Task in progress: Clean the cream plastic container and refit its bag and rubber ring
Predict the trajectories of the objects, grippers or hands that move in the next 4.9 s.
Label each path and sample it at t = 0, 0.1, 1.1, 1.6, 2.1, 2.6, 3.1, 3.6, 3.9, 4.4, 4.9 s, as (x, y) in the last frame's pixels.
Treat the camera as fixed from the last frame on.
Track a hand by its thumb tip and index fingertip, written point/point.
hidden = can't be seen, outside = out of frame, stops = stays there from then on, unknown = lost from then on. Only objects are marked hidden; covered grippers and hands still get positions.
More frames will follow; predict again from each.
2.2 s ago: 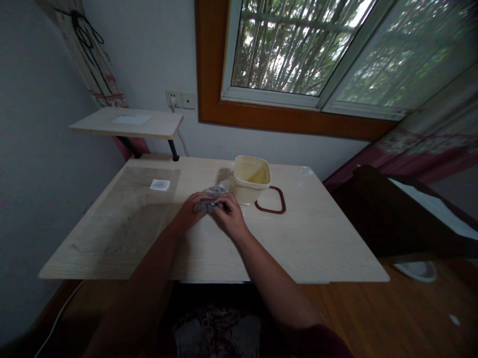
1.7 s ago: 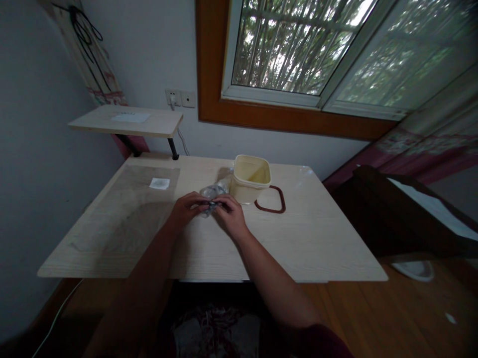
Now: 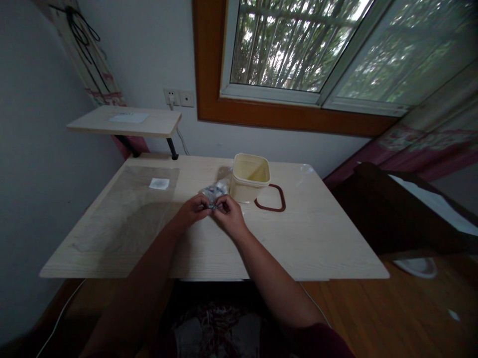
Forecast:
left hand: (211, 212)/(207, 209) (210, 211)/(206, 209) (211, 214)/(211, 209) (210, 209)/(213, 209) (210, 209)/(216, 201) (207, 202)/(208, 205) (201, 198)/(202, 199) (191, 193)/(193, 194) (204, 202)/(197, 185) (200, 198)/(200, 191) (189, 190)/(189, 187)

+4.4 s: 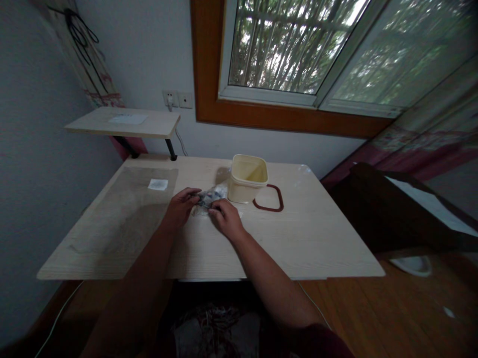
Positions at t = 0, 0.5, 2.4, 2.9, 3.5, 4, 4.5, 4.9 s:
translucent gray bag of crumpled tissues: (211, 198) (210, 198) (210, 199) (209, 199) (210, 200) (210, 201) (209, 203) (206, 211)
left hand: (199, 198)/(199, 191) (189, 191)/(189, 188) (184, 187)/(184, 198) unknown
right hand: (210, 210)/(210, 212) (210, 210)/(209, 212) (204, 214)/(205, 217) (210, 209)/(207, 208) (203, 214)/(201, 214) (203, 216)/(200, 216) (202, 216)/(202, 216) (200, 221)/(207, 217)

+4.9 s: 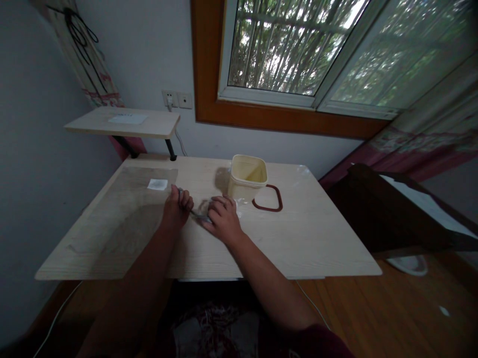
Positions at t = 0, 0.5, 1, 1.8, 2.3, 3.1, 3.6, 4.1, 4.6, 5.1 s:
translucent gray bag of crumpled tissues: (206, 211) (204, 216) (204, 219) (204, 219) (204, 218) (204, 218) (204, 218) (202, 216) (202, 217) (216, 209)
left hand: (173, 183)/(178, 202) (181, 185)/(185, 204) (187, 186)/(190, 206) stops
right hand: (200, 221)/(206, 217) (198, 220)/(200, 205) (201, 221)/(201, 211) (202, 222)/(202, 211) (202, 222)/(202, 212) (202, 222)/(202, 212) (202, 222)/(203, 212) (197, 221)/(199, 206) (198, 220)/(200, 215) (226, 203)/(218, 202)

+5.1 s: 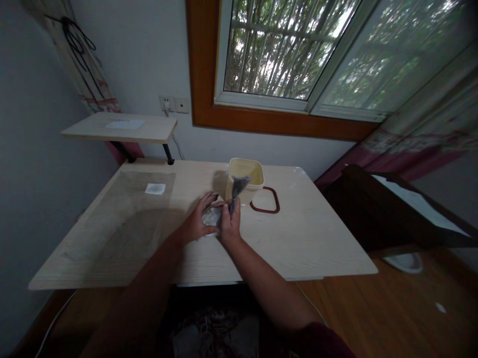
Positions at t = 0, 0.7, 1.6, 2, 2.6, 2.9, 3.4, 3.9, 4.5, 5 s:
translucent gray bag of crumpled tissues: (214, 213) (203, 206) (201, 204) (200, 205) (192, 204) (194, 204) (205, 203) (205, 205) (206, 215) (232, 221)
left hand: (218, 231)/(211, 193) (196, 206)/(200, 206) (206, 208)/(205, 210) (208, 210)/(205, 212) (218, 216)/(217, 214) (216, 215)/(211, 217) (209, 216)/(206, 217) (190, 198)/(197, 201) (177, 188)/(182, 196) (188, 192)/(192, 196)
right hand: (224, 206)/(216, 205) (230, 198)/(226, 209) (239, 196)/(229, 212) (246, 197)/(234, 217) (242, 198)/(234, 219) (242, 196)/(235, 218) (251, 194)/(242, 213) (209, 216)/(220, 193) (207, 217)/(215, 195) (237, 216)/(243, 196)

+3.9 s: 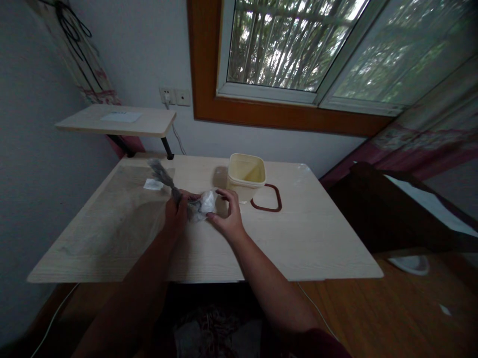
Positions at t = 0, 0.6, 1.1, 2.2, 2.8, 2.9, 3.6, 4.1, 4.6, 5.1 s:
translucent gray bag of crumpled tissues: (201, 204) (202, 214) (229, 222) (317, 198) (321, 201) stops
left hand: (187, 195)/(195, 199) (174, 185)/(179, 193) (186, 189)/(190, 193) (196, 195)/(197, 196) (198, 196)/(199, 198) (198, 196)/(200, 199) (200, 197)/(201, 200) (200, 199)/(201, 201) (155, 191)/(153, 189) (149, 186)/(144, 185)
right hand: (207, 214)/(219, 190) (205, 215)/(214, 192) (236, 215)/(243, 194) (321, 198)/(337, 192) (294, 205)/(294, 202) (295, 204)/(295, 201) (268, 220)/(263, 214) (251, 228)/(246, 224) (247, 226)/(242, 224) (248, 226)/(242, 224)

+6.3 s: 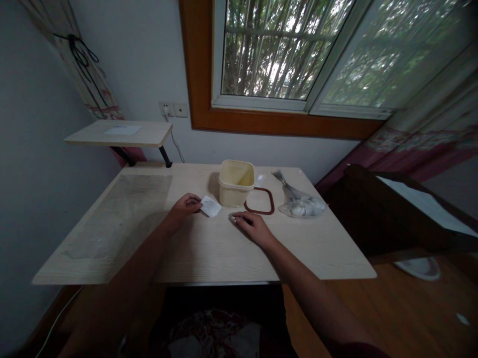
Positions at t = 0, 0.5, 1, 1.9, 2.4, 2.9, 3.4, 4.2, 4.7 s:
folded white tissue: (210, 207) (228, 211) (231, 210) (231, 210) (231, 209) (224, 197) (217, 197) stops
cream plastic container: (237, 182) (237, 182) (237, 182) (213, 172) (214, 182) (218, 183) stops
left hand: (203, 205)/(200, 201) (217, 208)/(214, 206) (221, 170)/(218, 175) (199, 175)/(196, 178) (201, 189)/(198, 191) (204, 191)/(201, 193) (206, 191)/(203, 193) stops
right hand: (236, 220)/(232, 216) (233, 211)/(230, 213) (237, 210)/(234, 211) (237, 210)/(235, 214) (236, 211)/(234, 210) (231, 204)/(226, 199) (211, 212)/(215, 198) (216, 208)/(220, 197) (220, 209)/(219, 198)

